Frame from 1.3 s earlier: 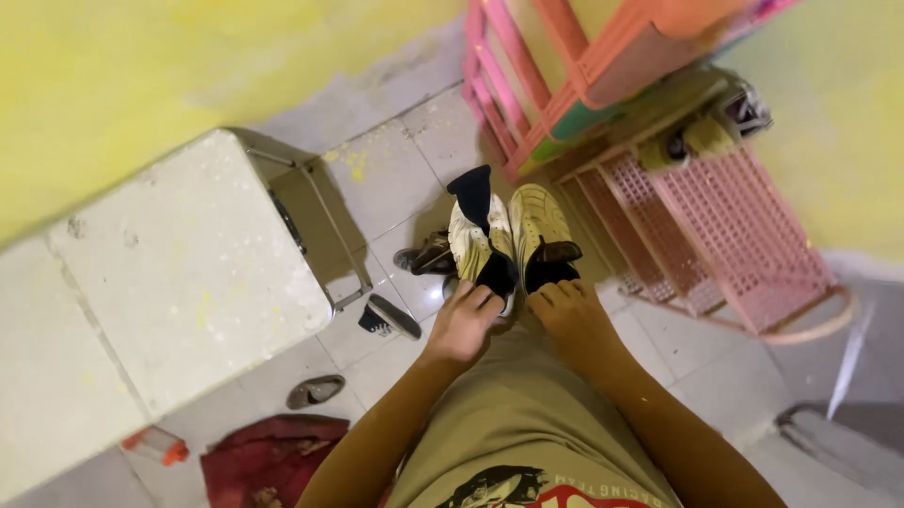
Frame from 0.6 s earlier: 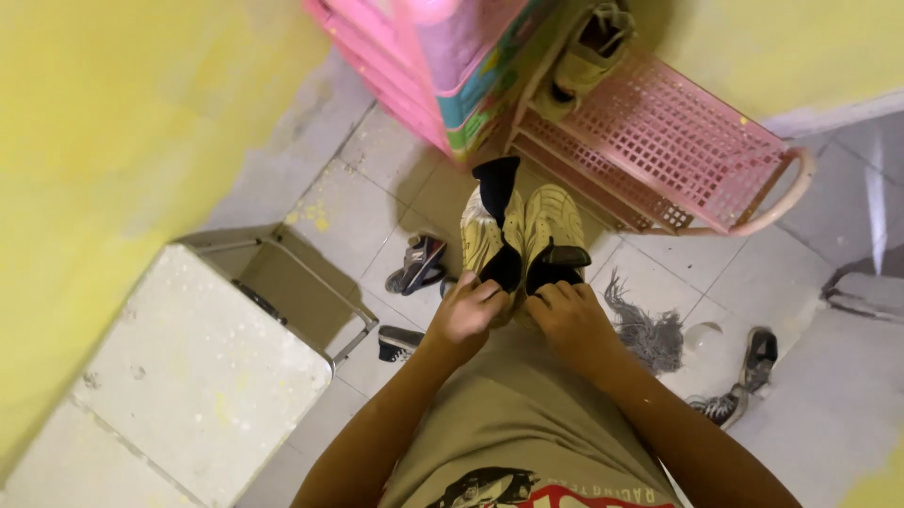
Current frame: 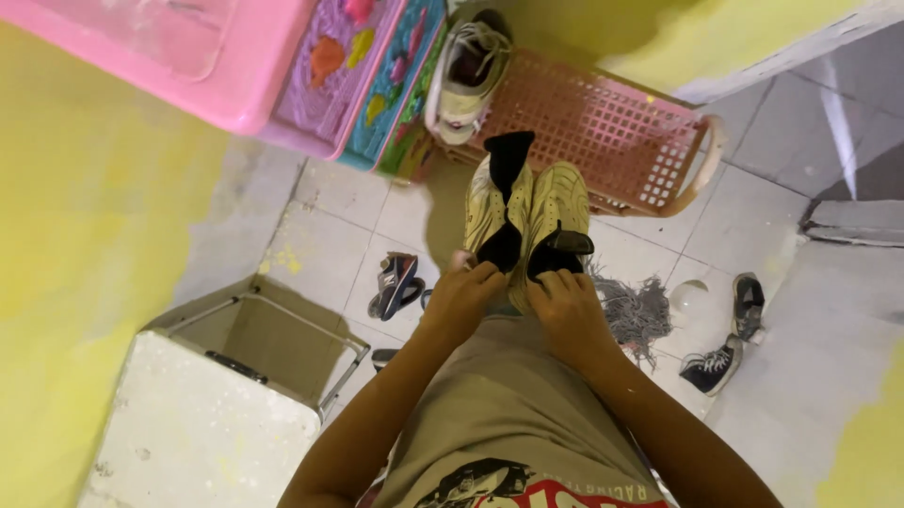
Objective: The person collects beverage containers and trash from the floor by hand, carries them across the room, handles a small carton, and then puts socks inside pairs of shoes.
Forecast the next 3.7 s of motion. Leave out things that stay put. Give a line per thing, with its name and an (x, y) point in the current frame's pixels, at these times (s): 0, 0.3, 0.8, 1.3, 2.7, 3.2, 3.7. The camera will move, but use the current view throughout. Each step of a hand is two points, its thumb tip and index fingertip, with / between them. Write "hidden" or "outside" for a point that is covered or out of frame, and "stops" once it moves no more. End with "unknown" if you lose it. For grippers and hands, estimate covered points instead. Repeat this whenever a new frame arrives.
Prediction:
white sneaker with black sock inside: (496, 226) (520, 196) (519, 129) (516, 100) (521, 86) (527, 79) (527, 79)
white sneaker with black sock inside: (558, 226) (578, 206) (573, 156) (565, 123) (568, 100) stops
left hand: (486, 288)/(499, 285) (503, 262)/(518, 255) (497, 204)/(506, 199) (491, 176)/(503, 170) (498, 173)/(502, 156) (516, 177)/(513, 153) (528, 202)/(523, 168)
right hand: (540, 306)/(531, 286) (555, 282)/(549, 265) (534, 232)/(531, 223) (523, 194)/(522, 186) (525, 179)/(522, 165) (532, 173)/(541, 151) (552, 197)/(569, 157)

